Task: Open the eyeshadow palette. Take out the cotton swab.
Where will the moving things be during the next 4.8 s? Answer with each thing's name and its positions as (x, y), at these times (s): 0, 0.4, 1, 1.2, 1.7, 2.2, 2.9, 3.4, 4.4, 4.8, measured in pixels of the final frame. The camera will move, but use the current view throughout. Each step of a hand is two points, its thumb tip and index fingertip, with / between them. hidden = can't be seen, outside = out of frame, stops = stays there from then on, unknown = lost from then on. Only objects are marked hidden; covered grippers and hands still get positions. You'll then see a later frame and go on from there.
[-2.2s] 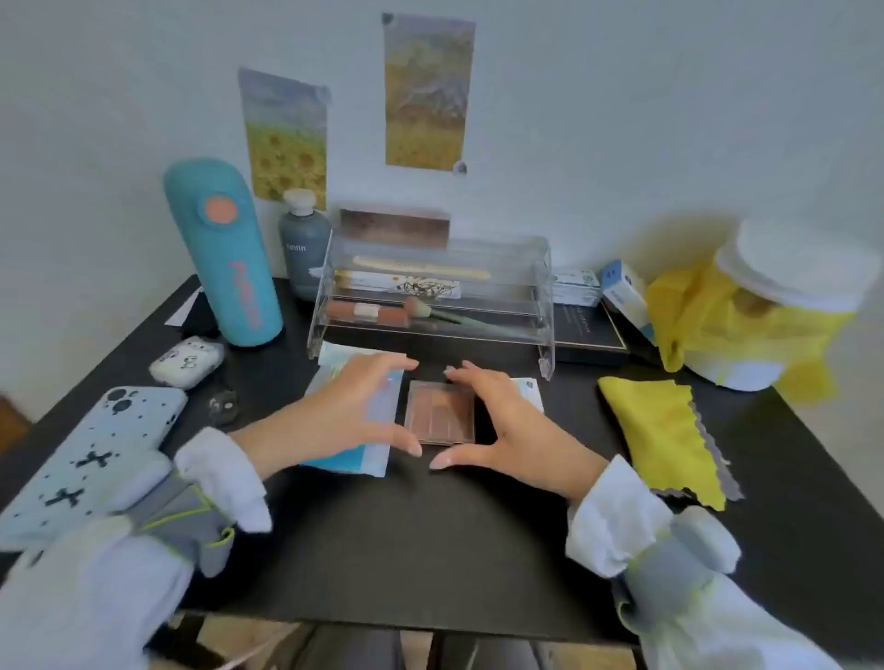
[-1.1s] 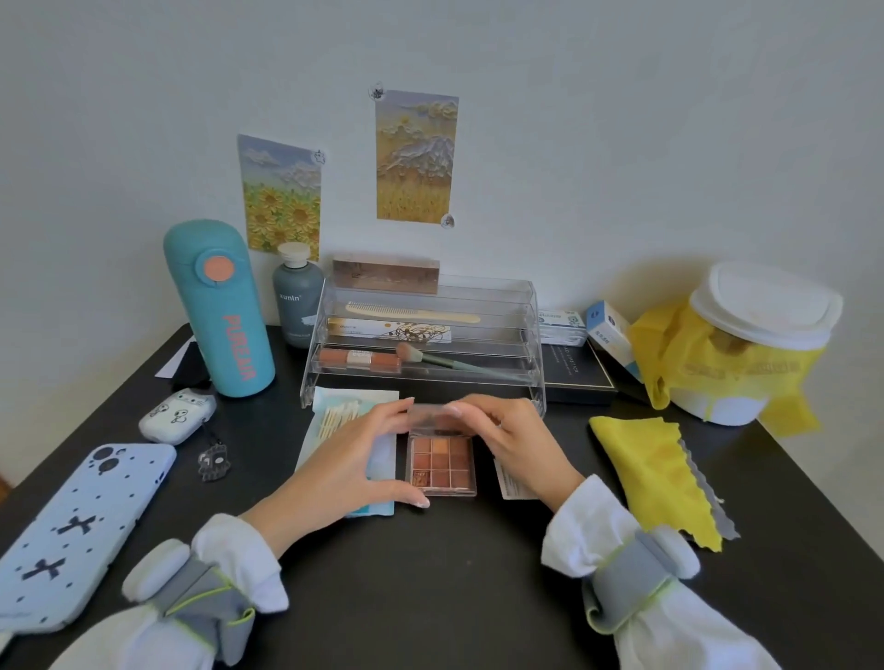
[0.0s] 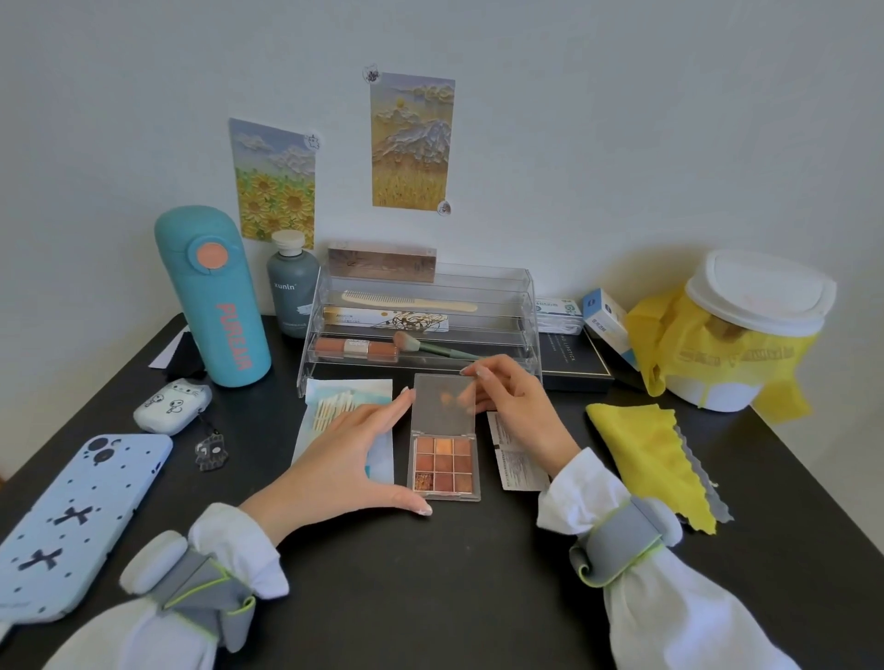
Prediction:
blue and white cotton swab packet: (340, 427) (340, 427) (340, 427) (340, 427) (340, 427) (340, 427) (337, 438) (345, 425) (328, 408) (328, 426)
left hand: (436, 503)/(417, 384) (436, 504)/(416, 385) (417, 419)/(411, 373) (386, 398)/(394, 393) (376, 400)/(385, 397) (358, 400)/(369, 400) (348, 388)/(364, 398) (348, 441)/(363, 412) (331, 416)/(320, 418) (316, 422)/(322, 411)
right hand: (480, 371)/(466, 376) (481, 378)/(469, 381) (488, 366)/(472, 376) (492, 364)/(479, 374) (479, 374)/(473, 378) (334, 516)/(347, 472) (345, 471)/(344, 473) (374, 425)/(374, 419) (376, 420)/(364, 411) (443, 370)/(431, 368)

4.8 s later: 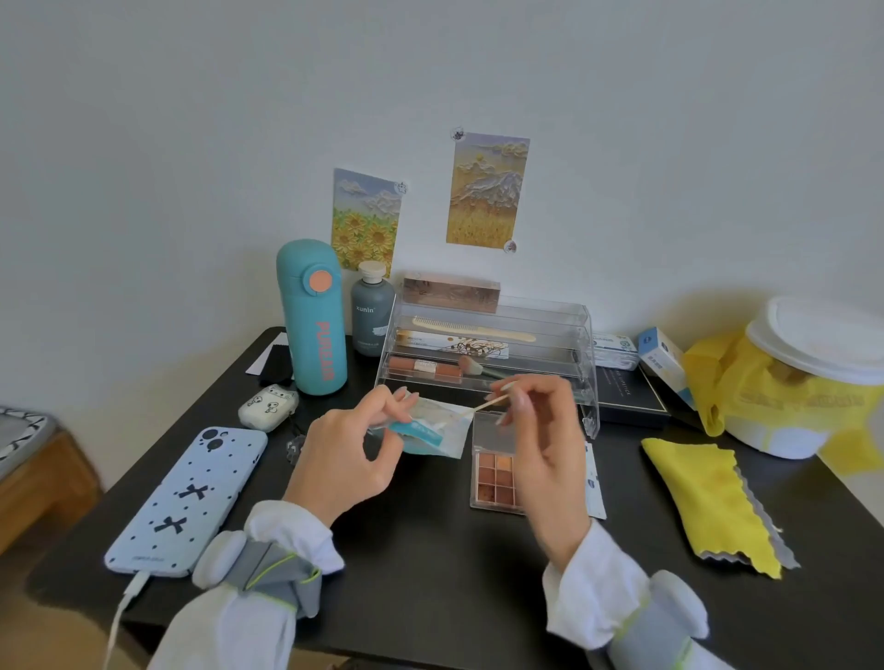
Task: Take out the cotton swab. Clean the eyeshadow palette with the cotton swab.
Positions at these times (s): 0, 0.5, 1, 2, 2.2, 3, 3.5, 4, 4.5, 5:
wooden cotton swab: (500, 398) (551, 402) (555, 392) (560, 460) (557, 465) (560, 461) (561, 469) (564, 487) (570, 502) (587, 443)
white wipe sachets: (593, 482) (593, 482) (593, 482) (593, 482) (593, 482) (593, 482) (593, 482) (593, 482) (584, 503) (597, 475)
left hand: (400, 428)/(405, 420) (409, 474)/(414, 441) (528, 397)/(522, 415) (488, 512)/(498, 453) (493, 510)/(501, 446) (499, 515)/(495, 457) stops
right hand: (517, 390)/(507, 388) (595, 389)/(582, 386) (592, 386)/(581, 383) (564, 461)/(568, 464) (563, 465)/(563, 465) (564, 460)/(559, 460) (570, 464)/(556, 468) (574, 478)/(565, 492) (586, 493)/(572, 507) (595, 446)/(586, 444)

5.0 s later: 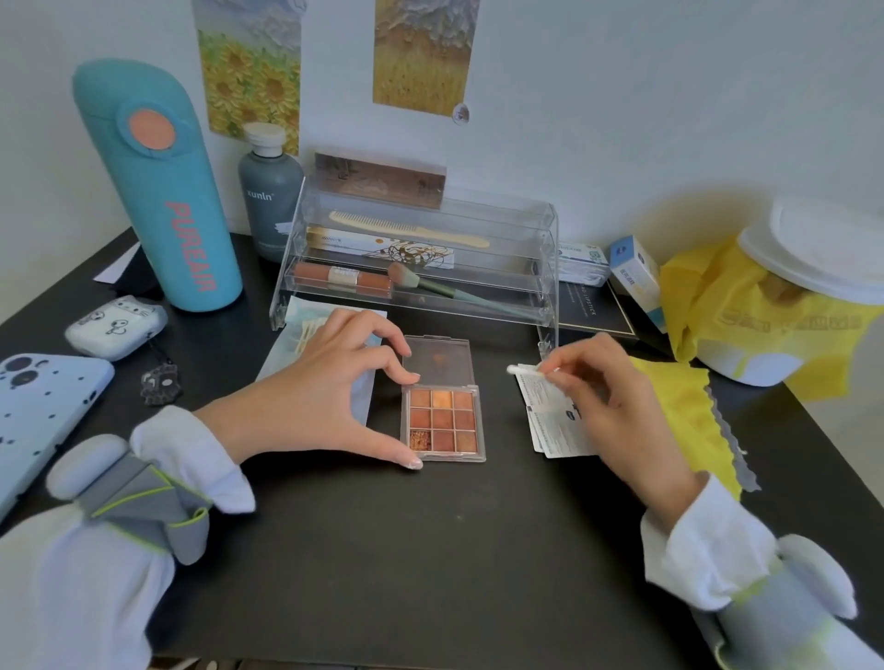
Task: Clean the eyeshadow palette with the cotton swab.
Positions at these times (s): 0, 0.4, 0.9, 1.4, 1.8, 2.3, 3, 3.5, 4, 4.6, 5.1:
wooden cotton swab: (541, 372) (600, 356) (539, 380) (509, 378) (503, 398) (501, 414) (509, 407) (479, 390) (480, 398) (480, 424) (482, 447)
white wipe sachets: (554, 412) (554, 412) (525, 394) (512, 358) stops
right hand: (551, 374)/(540, 373) (571, 373)/(564, 377) (511, 407)/(517, 370) (525, 376)/(500, 355) (521, 395)/(508, 402) (523, 415)/(512, 413) (523, 406)/(526, 418) (499, 386)/(501, 395) (500, 395)/(501, 404) (504, 420)/(509, 426) (509, 442)/(516, 449)

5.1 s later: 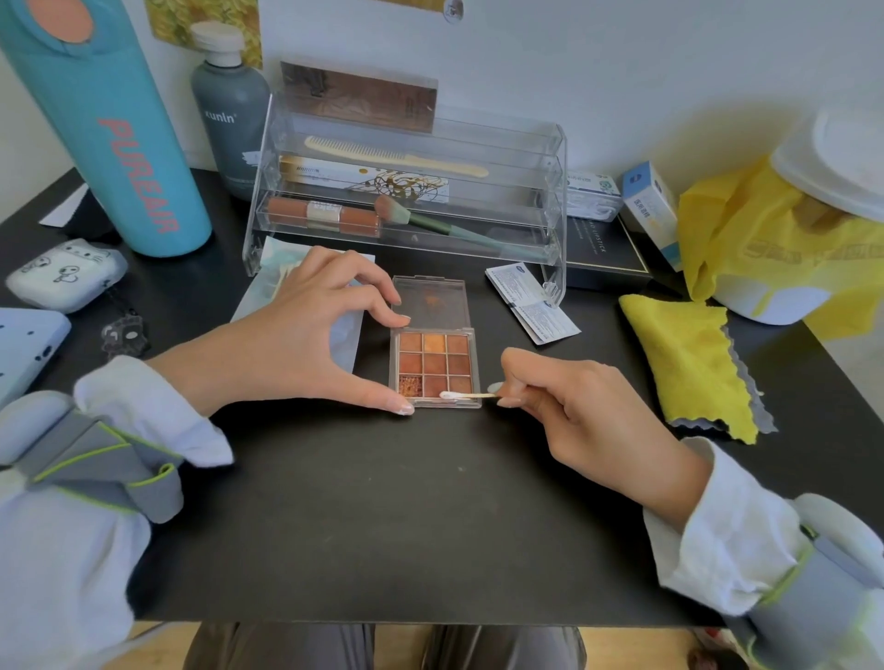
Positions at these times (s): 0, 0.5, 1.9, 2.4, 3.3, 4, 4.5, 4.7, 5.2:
wooden cotton swab: (483, 397) (486, 335) (466, 331) (459, 334) (458, 384) (463, 333) (461, 344) (460, 354) (459, 388)
right hand: (513, 391)/(521, 398) (502, 331)/(505, 342) (482, 327)/(487, 339) (473, 333)/(483, 339) (501, 385)/(491, 385) (487, 327)/(481, 338) (491, 340)/(489, 345) (486, 357)/(486, 357) (493, 384)/(491, 384)

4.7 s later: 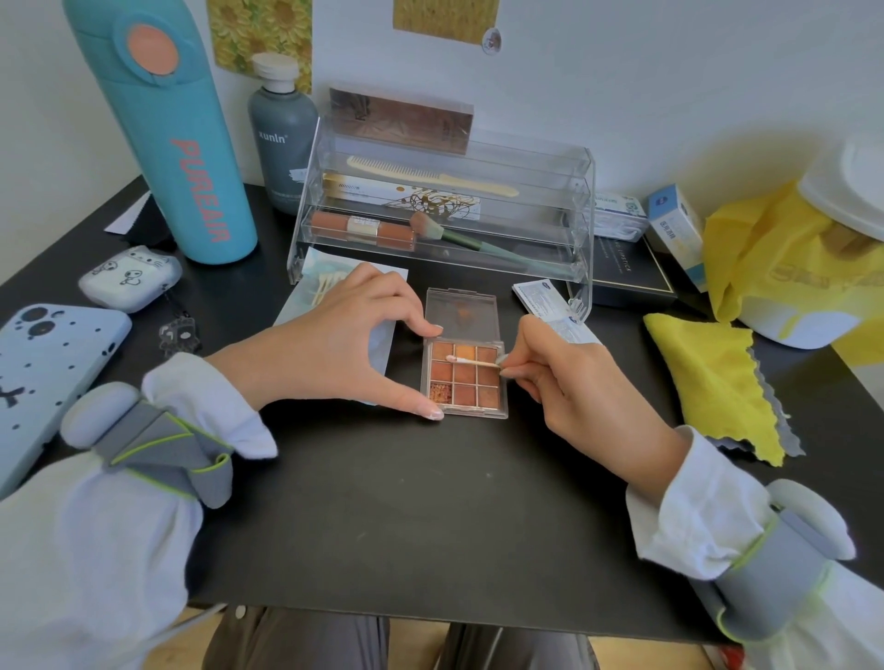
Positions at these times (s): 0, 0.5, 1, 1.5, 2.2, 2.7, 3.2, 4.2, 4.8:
wooden cotton swab: (489, 365) (487, 397) (506, 327) (477, 332) (470, 372) (478, 350) (469, 391) (497, 446) (485, 449)
right hand: (514, 368)/(515, 369) (520, 394)/(519, 395) (521, 334)/(524, 336) (494, 328)/(496, 330) (492, 362)/(490, 371) (496, 348)/(496, 355) (491, 380)/(493, 393) (491, 468)/(495, 478) (484, 462)/(495, 496)

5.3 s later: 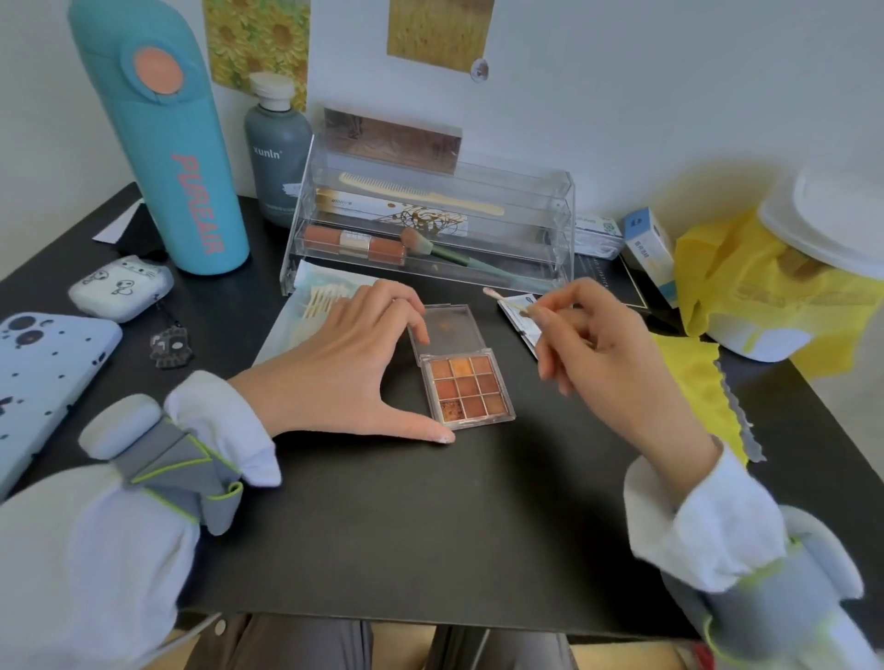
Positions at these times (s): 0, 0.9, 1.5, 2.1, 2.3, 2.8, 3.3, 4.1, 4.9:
eyeshadow palette with clear lid: (460, 373) (469, 397) (464, 371) stops
wooden cotton swab: (522, 312) (511, 279) (525, 323) (490, 350) (485, 344) (479, 374) (479, 348) (487, 339) (476, 376)
left hand: (450, 439)/(430, 342) (448, 432)/(484, 343) (465, 410)/(453, 340) (465, 411)/(455, 345) (463, 414)/(454, 348) stops
right hand: (535, 308)/(538, 321) (525, 283)/(502, 281) (530, 326)/(522, 325) (500, 350)/(494, 343) (494, 342)/(485, 338) (489, 363)/(479, 366) (498, 339)/(483, 340) (502, 331)/(489, 330) (492, 362)/(479, 366)

